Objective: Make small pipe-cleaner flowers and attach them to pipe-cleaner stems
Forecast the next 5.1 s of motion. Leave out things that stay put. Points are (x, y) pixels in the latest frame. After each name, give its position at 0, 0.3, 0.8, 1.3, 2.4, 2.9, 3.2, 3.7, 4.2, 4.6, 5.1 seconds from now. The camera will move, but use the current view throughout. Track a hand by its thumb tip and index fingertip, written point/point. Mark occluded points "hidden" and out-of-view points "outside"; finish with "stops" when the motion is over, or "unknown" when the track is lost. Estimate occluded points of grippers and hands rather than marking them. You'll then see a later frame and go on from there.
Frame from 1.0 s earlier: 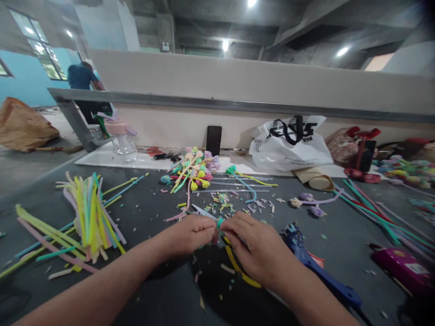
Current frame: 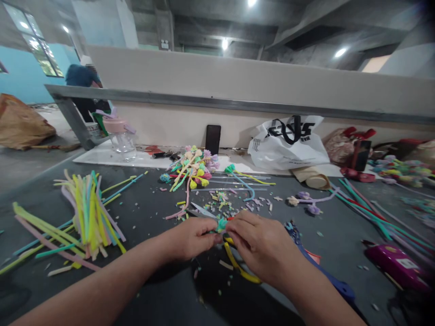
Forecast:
teal pipe-cleaner flower with lilac and teal stems: (222, 225) (222, 224) (220, 224) (221, 224) (220, 226) (225, 234) (215, 214) (231, 269) (228, 226) (225, 218) (229, 220)
right hand: (234, 232)/(228, 234) (231, 232)/(226, 235) (229, 229)/(227, 232) (230, 229)/(228, 234) (233, 231)/(228, 235) (220, 225)/(224, 230) (212, 232)/(214, 240) (231, 250)/(234, 260) (223, 238)/(223, 236) (220, 230)/(221, 230) (225, 230)/(223, 235)

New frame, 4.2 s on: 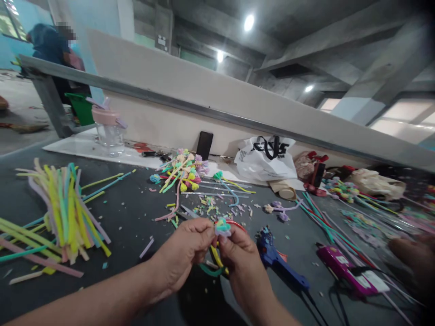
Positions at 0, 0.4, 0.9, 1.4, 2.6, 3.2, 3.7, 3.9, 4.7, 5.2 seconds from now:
teal pipe-cleaner flower with lilac and teal stems: (222, 227) (219, 220) (221, 222) (216, 221) (219, 233) (211, 244) (216, 215) (209, 207) (217, 223) (222, 239)
left hand: (219, 228)/(211, 245) (213, 223)/(204, 238) (215, 228)/(204, 240) (210, 231)/(206, 243) (202, 242)/(205, 252) (213, 260)/(214, 275) (213, 224)/(213, 238) (205, 213)/(194, 229) (201, 231)/(203, 238) (217, 242)/(204, 255)
right hand: (218, 238)/(217, 236) (214, 231)/(213, 231) (217, 231)/(215, 235) (217, 237)/(212, 244) (213, 249)/(217, 264) (219, 257)/(215, 265) (213, 219)/(216, 225) (210, 225)/(205, 230) (213, 232)/(213, 222) (222, 245)/(221, 242)

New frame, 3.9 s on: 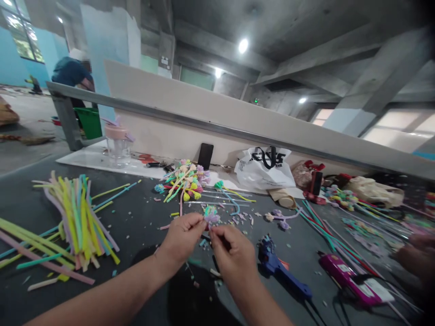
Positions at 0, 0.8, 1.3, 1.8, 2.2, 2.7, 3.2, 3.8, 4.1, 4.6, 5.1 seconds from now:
teal pipe-cleaner flower with lilac and teal stems: (211, 216) (220, 231) (224, 246) (220, 231) (218, 233) (216, 232) (211, 237) (210, 231) (210, 233) (214, 234) (212, 243)
left hand: (208, 221)/(198, 236) (205, 238)/(207, 246) (220, 249)/(208, 262) (214, 235)/(216, 231) (210, 240)/(214, 242) (207, 231)/(207, 239) (210, 235)/(205, 240) (212, 228)/(204, 234) (207, 231)/(201, 238) (214, 234)/(207, 238) (212, 232)/(210, 239)
right hand: (213, 233)/(209, 237) (216, 239)/(216, 230) (224, 252)/(224, 249) (223, 232)/(227, 229) (216, 233)/(221, 232) (214, 232)/(218, 233) (216, 241)/(213, 243) (208, 234)/(207, 235) (209, 236)/(205, 237) (215, 244)/(213, 224) (223, 242)/(220, 234)

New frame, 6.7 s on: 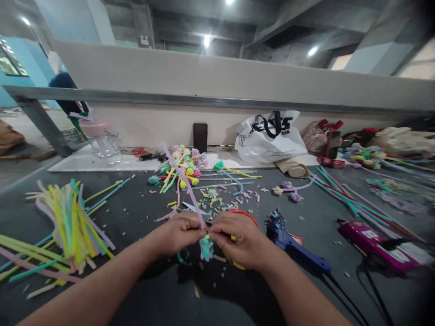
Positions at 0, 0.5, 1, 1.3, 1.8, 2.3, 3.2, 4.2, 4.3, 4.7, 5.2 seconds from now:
teal pipe-cleaner flower with lilac and teal stems: (207, 246) (204, 231) (206, 226) (202, 217) (203, 216) (204, 219) (201, 215) (197, 212) (200, 213) (205, 220) (210, 225)
left hand: (206, 233)/(203, 244) (204, 220)/(202, 227) (202, 216)/(199, 227) (196, 208)/(197, 219) (196, 209)/(195, 222) (196, 213)/(198, 224) (199, 209)/(197, 218) (201, 212)/(194, 216) (199, 209)/(195, 215) (199, 213)/(202, 221) (204, 217)/(209, 223)
right hand: (212, 236)/(209, 241) (219, 222)/(214, 223) (218, 220)/(211, 222) (213, 225)/(208, 221) (210, 224)/(204, 224) (207, 221)/(210, 227) (210, 223)/(208, 222) (212, 218)/(209, 219) (212, 217)/(209, 216) (211, 212)/(209, 212) (209, 222)/(214, 219)

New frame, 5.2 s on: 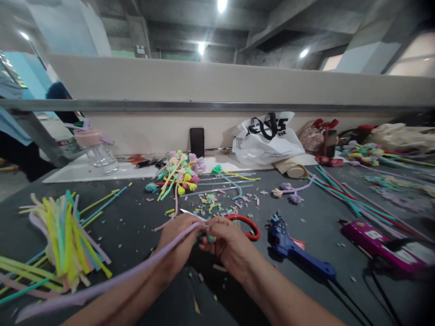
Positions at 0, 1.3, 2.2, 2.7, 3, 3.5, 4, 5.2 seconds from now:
left hand: (202, 225)/(207, 232) (205, 231)/(206, 235) (204, 231)/(202, 236) (202, 229)/(203, 233) (201, 236)/(197, 240) (201, 228)/(204, 233) (203, 234)/(199, 240) (203, 235)/(195, 240)
right hand: (206, 230)/(212, 227) (211, 229)/(212, 225) (212, 233)/(209, 223) (207, 236)/(212, 232) (211, 245)/(208, 255) (216, 221)/(211, 225) (213, 241)/(210, 246) (210, 245)/(206, 249)

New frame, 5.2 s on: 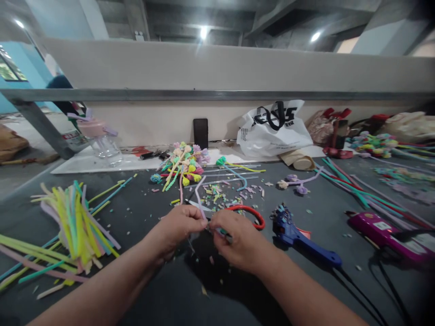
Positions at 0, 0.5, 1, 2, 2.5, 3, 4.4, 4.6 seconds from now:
left hand: (210, 224)/(202, 228) (210, 221)/(209, 228) (211, 222)/(213, 226) (208, 217)/(206, 228) (207, 222)/(202, 231) (206, 219)/(201, 227) (205, 219)/(206, 229) (207, 220)/(207, 227)
right hand: (217, 233)/(213, 236) (216, 224)/(222, 222) (218, 225)/(223, 221) (216, 218)/(217, 218) (218, 231)/(216, 232) (216, 222)/(215, 213) (214, 219)/(213, 224) (215, 230)/(215, 228)

